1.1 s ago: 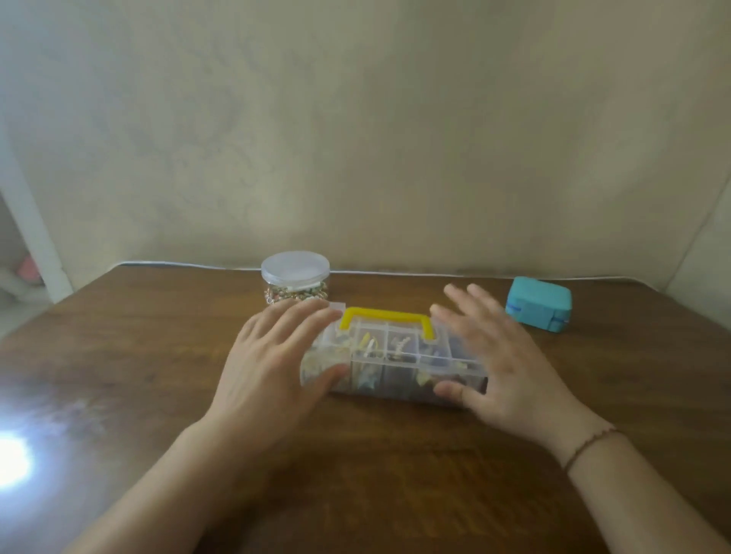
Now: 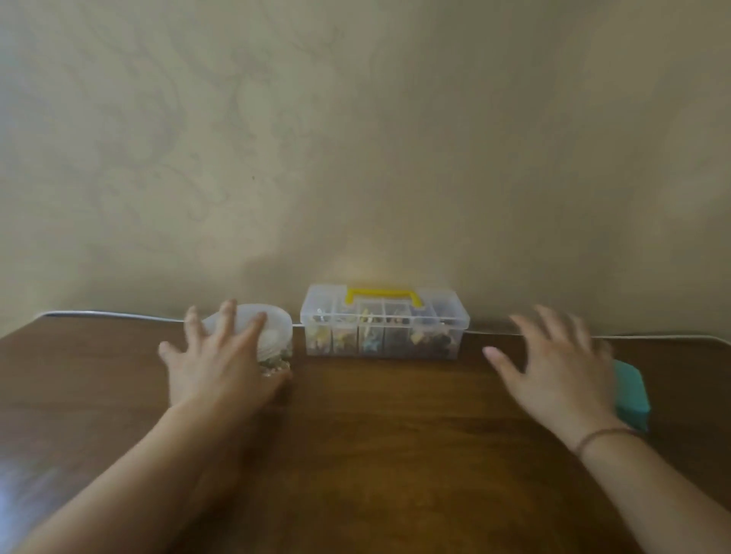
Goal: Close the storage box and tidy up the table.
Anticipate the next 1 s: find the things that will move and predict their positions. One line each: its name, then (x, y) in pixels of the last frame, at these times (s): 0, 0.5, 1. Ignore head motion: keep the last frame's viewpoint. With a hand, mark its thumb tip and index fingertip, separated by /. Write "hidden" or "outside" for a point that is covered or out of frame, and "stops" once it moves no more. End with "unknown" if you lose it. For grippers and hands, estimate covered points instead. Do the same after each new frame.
round clear jar of beads with lid: (254, 340) (323, 257) (354, 284)
small turquoise case: (620, 395) (574, 377) (413, 286)
left hand: (296, 366)/(264, 309) (353, 292)/(327, 223) (368, 317)/(317, 235)
right hand: (488, 346)/(513, 312) (540, 386)/(574, 347) (394, 295)/(415, 274)

